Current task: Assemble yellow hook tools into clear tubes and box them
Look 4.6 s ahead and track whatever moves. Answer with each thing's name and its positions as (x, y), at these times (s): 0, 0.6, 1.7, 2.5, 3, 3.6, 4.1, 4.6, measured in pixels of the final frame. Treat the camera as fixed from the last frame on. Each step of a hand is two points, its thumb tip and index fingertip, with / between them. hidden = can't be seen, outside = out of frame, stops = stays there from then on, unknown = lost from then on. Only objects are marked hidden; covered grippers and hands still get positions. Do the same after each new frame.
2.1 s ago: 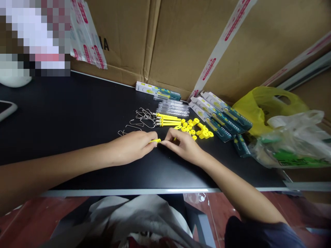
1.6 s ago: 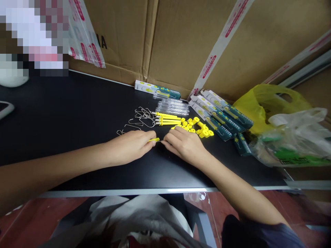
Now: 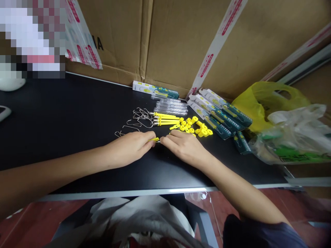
yellow tool body with metal tip: (154, 139) (154, 141) (154, 140) (155, 139) (155, 137) (156, 137) (158, 138) (161, 140)
left hand: (154, 142)/(149, 148) (154, 143)/(152, 149) (154, 142)/(149, 149) (153, 142)/(152, 144) (154, 138)/(154, 137) (157, 139)/(154, 141) (157, 141)/(154, 145) (159, 143)/(154, 151)
right hand: (165, 143)/(165, 144) (161, 141)/(167, 143) (160, 141)/(167, 142) (160, 139)/(166, 144) (160, 139)/(166, 146) (156, 147)/(163, 133) (155, 149)/(162, 136) (157, 150)/(164, 139)

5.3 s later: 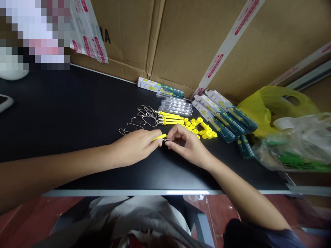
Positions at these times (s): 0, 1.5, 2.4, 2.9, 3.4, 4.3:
yellow tool body with metal tip: (159, 137) (160, 142) (160, 140) (159, 140) (162, 138) (165, 142)
metal wire hook: (167, 140) hidden (165, 141) (164, 140) (161, 136) hidden
left hand: (160, 140)/(156, 147) (158, 142)/(158, 151) (158, 142)/(157, 153) (157, 141)/(156, 152) (161, 140)/(164, 135) (160, 143)/(171, 122)

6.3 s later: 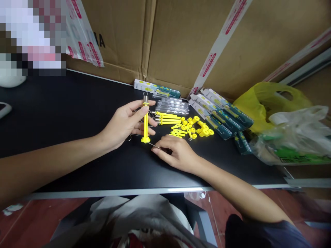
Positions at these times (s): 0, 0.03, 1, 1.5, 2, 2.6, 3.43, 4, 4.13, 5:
yellow tool body with metal tip: (146, 123) (146, 123) (153, 133) (155, 135) (148, 137) (147, 131) (149, 129) (148, 130) (148, 130) (145, 133)
metal wire hook: (154, 145) (153, 146) hidden hidden hidden (122, 164) (136, 159) (135, 158) (135, 158) (132, 157)
flat yellow plastic clip: hidden hidden hidden (180, 123) (177, 123) (168, 125) (166, 132) (167, 133) stops
left hand: (150, 107)/(154, 103) (151, 107)/(155, 104) (159, 131)/(161, 128) (161, 135)/(161, 134) (158, 127)/(157, 136) (158, 127)/(153, 131) (158, 128)/(152, 131) (158, 129)/(151, 133) (158, 130)/(151, 133) (155, 131)/(151, 133)
right hand: (153, 151)/(153, 153) (153, 153)/(153, 153) (175, 128)/(172, 126) (175, 124)/(175, 125) (175, 124)/(179, 119) (170, 126)/(173, 125) (166, 132)/(162, 127) (166, 131)/(161, 130) (165, 132)/(162, 130) (164, 134)/(161, 132)

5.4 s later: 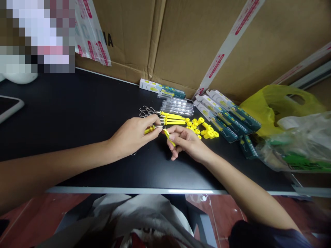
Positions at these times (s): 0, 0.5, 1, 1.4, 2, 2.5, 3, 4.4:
metal wire hook: (133, 154) hidden hidden hidden hidden hidden hidden (143, 153)

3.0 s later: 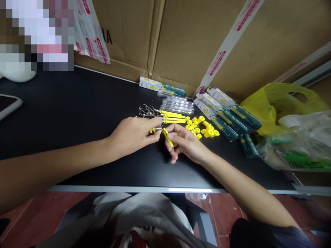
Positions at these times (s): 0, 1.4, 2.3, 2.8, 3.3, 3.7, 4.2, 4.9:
yellow tool body with metal tip: (153, 130) (153, 128) hidden hidden (131, 156) (149, 143) (150, 145) (151, 142)
metal wire hook: hidden (143, 152) (126, 170) (125, 172) (120, 177) (125, 171) stops
flat yellow plastic clip: (168, 138) (167, 133) (171, 134) (169, 137) (171, 136) (175, 127) (175, 126) (174, 123)
left hand: (158, 131)/(154, 131) (163, 130)/(163, 130) (165, 131)/(157, 141) (167, 133)/(156, 145) (165, 131)/(154, 145) (165, 129)/(166, 141) (168, 134)/(172, 137) (167, 131)/(172, 131)
right hand: (167, 134)/(167, 135) (165, 138)/(167, 133) (167, 136)/(171, 138) (168, 139)/(170, 144) (169, 136)/(173, 140) (178, 127)/(174, 126) (179, 124)/(172, 123) (182, 113)/(180, 109)

